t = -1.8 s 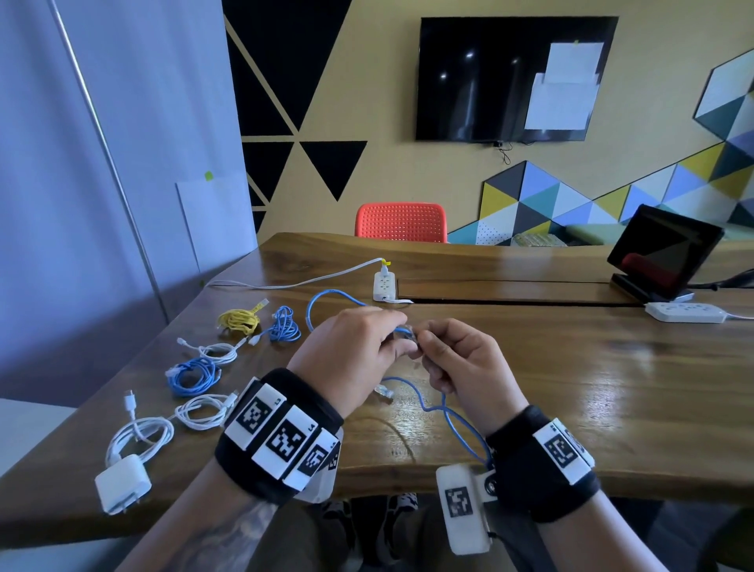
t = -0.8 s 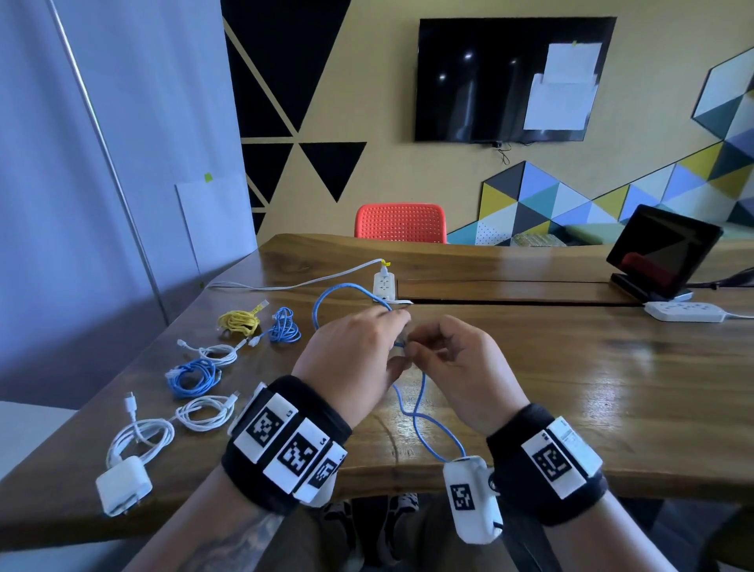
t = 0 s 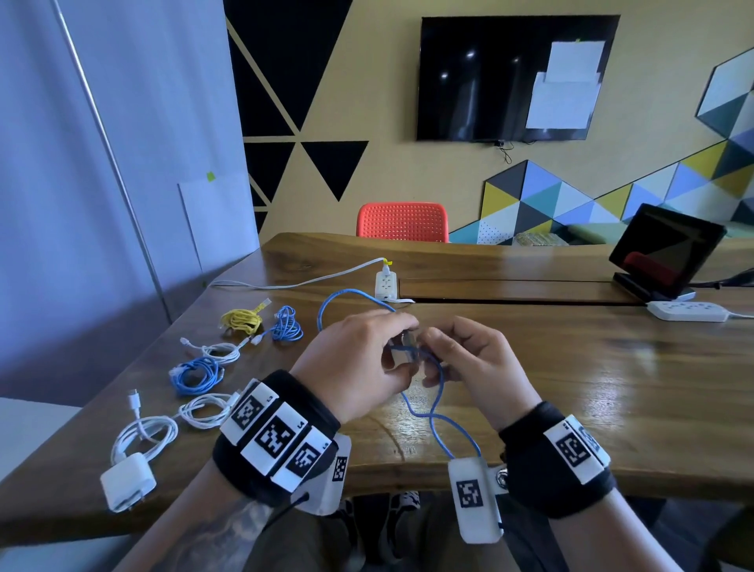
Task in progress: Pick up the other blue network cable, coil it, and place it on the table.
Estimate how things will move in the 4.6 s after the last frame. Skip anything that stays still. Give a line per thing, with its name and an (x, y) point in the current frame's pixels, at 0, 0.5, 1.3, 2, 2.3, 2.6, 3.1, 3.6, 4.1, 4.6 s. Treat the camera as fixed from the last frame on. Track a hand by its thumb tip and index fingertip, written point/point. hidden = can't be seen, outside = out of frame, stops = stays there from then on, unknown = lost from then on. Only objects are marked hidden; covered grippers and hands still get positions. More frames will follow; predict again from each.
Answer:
blue network cable with clear plugs: (410, 354) (407, 368) (396, 379) (401, 393) (396, 411) (372, 416) (378, 430) (367, 446) (356, 439) (384, 451)
left hand: (415, 367)/(420, 331) (406, 337)/(409, 306) (387, 344)/(389, 324) (367, 364)/(386, 352) (378, 365)/(392, 385) (350, 350)/(362, 346) (384, 413)/(392, 423) (339, 382)/(350, 382) (326, 365)/(335, 362) (388, 434)/(390, 457)
right hand: (417, 338)/(420, 345) (427, 365)/(430, 351) (399, 365)/(405, 366) (400, 358)/(392, 330) (402, 361)/(395, 356) (381, 433)/(365, 442) (393, 441)/(401, 444) (372, 472)/(364, 484) (369, 502)/(365, 499) (420, 409)/(420, 394)

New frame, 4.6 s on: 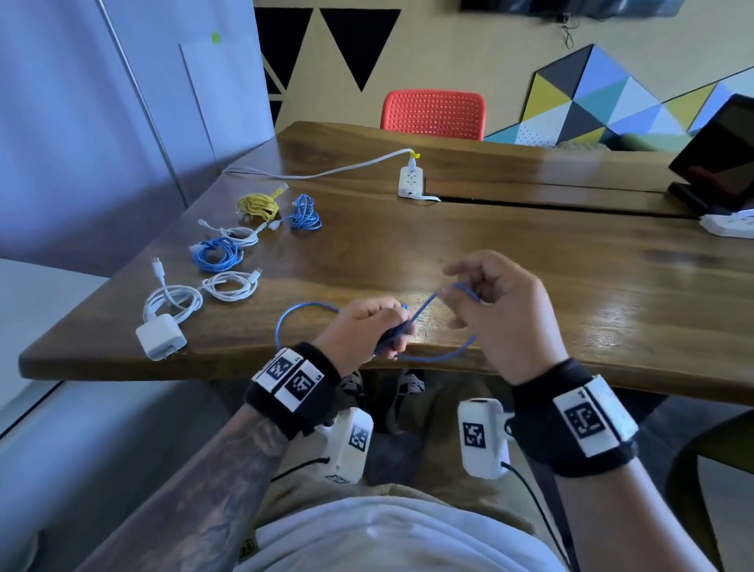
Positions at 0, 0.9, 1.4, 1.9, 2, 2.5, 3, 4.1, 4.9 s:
blue network cable with clear plugs: (403, 327) (372, 308) (405, 314) (373, 316) (373, 314) (398, 320) (404, 308) (401, 297) (388, 300)
left hand: (407, 314)/(407, 333) (358, 263)/(372, 263) (401, 303)/(411, 328) (360, 264)/(375, 263) (369, 275)/(383, 276) (390, 304)/(386, 324) (389, 277)/(393, 305) (381, 265)/(386, 293) (379, 270)/(383, 296)
right hand: (443, 288)/(446, 273) (384, 355)/(392, 364) (435, 287)/(429, 280) (382, 361)/(384, 371) (382, 362)/(397, 376) (423, 302)/(414, 310) (411, 311)/(413, 332) (411, 298)/(396, 306) (403, 286)/(412, 299)

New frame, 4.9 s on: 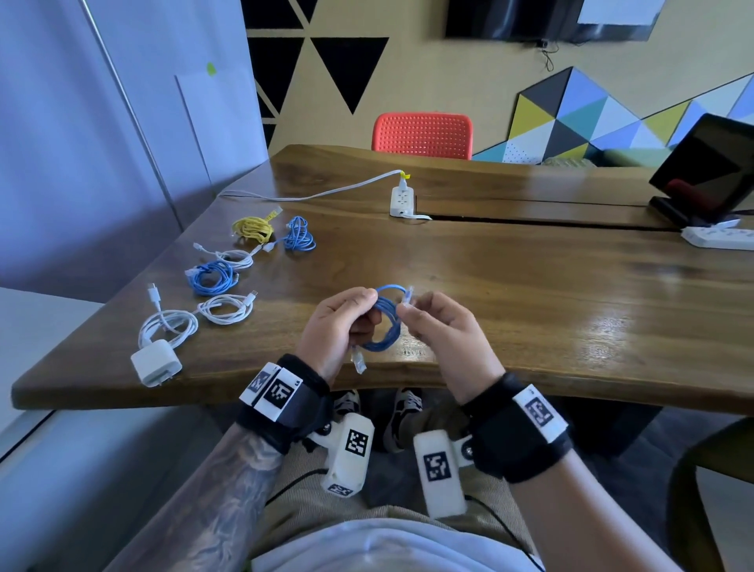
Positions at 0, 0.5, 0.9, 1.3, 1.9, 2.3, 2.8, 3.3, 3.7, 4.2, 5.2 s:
blue network cable with clear plugs: (382, 321) (383, 319) (391, 323) (385, 327) (390, 336) (387, 333) (388, 305) (379, 290) (355, 274) (344, 282) (294, 260)
left hand: (372, 291)/(377, 317) (374, 291)/(375, 315) (401, 299)/(390, 330) (410, 328)/(382, 340) (409, 328)/(387, 342) (383, 302)/(375, 334) (371, 263)/(369, 299) (368, 253)/(369, 294) (335, 227)/(340, 258) (323, 244)/(341, 276) (295, 265)/(295, 252)
right hand: (395, 306)/(405, 319) (399, 311)/(417, 314) (416, 297)/(421, 291) (409, 309)/(416, 291) (412, 292)/(399, 305) (498, 219)/(484, 233) (399, 308)/(394, 295) (391, 308)/(387, 306) (372, 308)/(381, 319) (357, 280)/(360, 276) (309, 246)/(313, 247)

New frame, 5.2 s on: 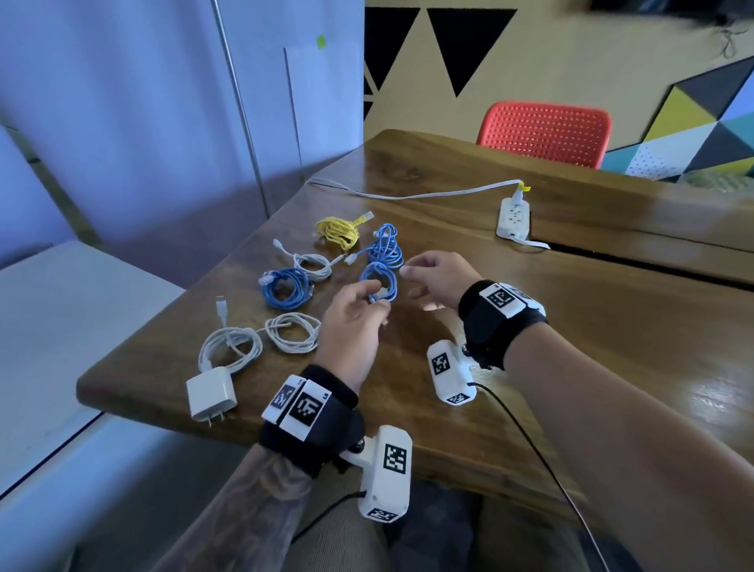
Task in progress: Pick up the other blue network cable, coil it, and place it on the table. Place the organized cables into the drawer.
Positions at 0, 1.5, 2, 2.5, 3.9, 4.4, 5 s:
white charger with coiled cable: (222, 369) (222, 369) (222, 369) (222, 369) (90, 546) outside outside
white cabinet drawer: (130, 501) outside outside outside outside stops
left hand: (382, 301)/(385, 284) outside/(11, 439) (96, 484)/(88, 504) (152, 523)/(139, 540) (96, 524)/(85, 544) outside (114, 506)/(112, 515)
right hand: (399, 271)/(403, 272) outside (148, 506)/(110, 472) (177, 545)/(171, 514) (174, 449)/(166, 389) (171, 468)/(177, 388) (168, 455)/(166, 387)

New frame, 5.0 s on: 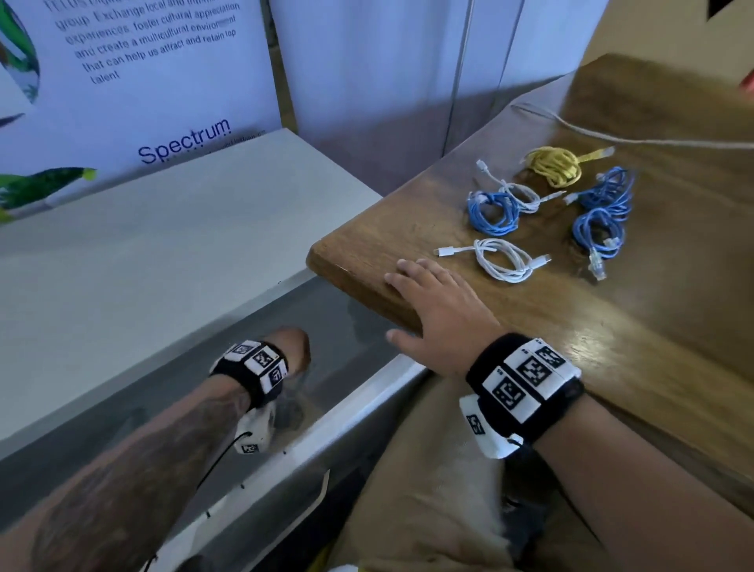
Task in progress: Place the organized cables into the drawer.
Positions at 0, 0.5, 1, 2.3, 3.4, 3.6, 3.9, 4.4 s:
bundled blue network cable: (609, 193) (609, 193) (631, 211) (388, 206) (335, 362) (331, 375) (335, 382) (335, 382)
left hand: (300, 354)/(295, 361) (600, 218)/(578, 238) (638, 220)/(619, 205) (382, 254)/(368, 253) unknown
right hand: (385, 330)/(386, 273) (571, 322)/(576, 314) (583, 334)/(587, 321) (434, 340)/(439, 308) (415, 348)/(416, 285) (414, 347)/(414, 285) (423, 339)/(417, 279) (518, 351)/(548, 296)

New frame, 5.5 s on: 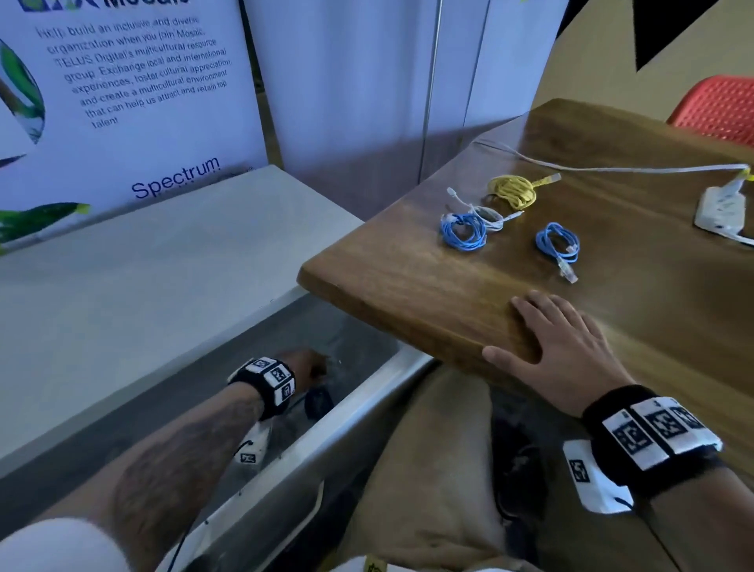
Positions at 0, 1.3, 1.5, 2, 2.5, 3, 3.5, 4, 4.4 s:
round coiled blue network cable: (463, 231) (463, 231) (463, 231) (471, 237) (356, 273) (341, 354) (360, 354) (378, 355) (378, 355)
left hand: (322, 377)/(319, 379) (369, 362)/(348, 367) (451, 277)/(442, 282) (459, 254)/(442, 248) (350, 301)/(339, 298) (333, 367)/(322, 368) unknown

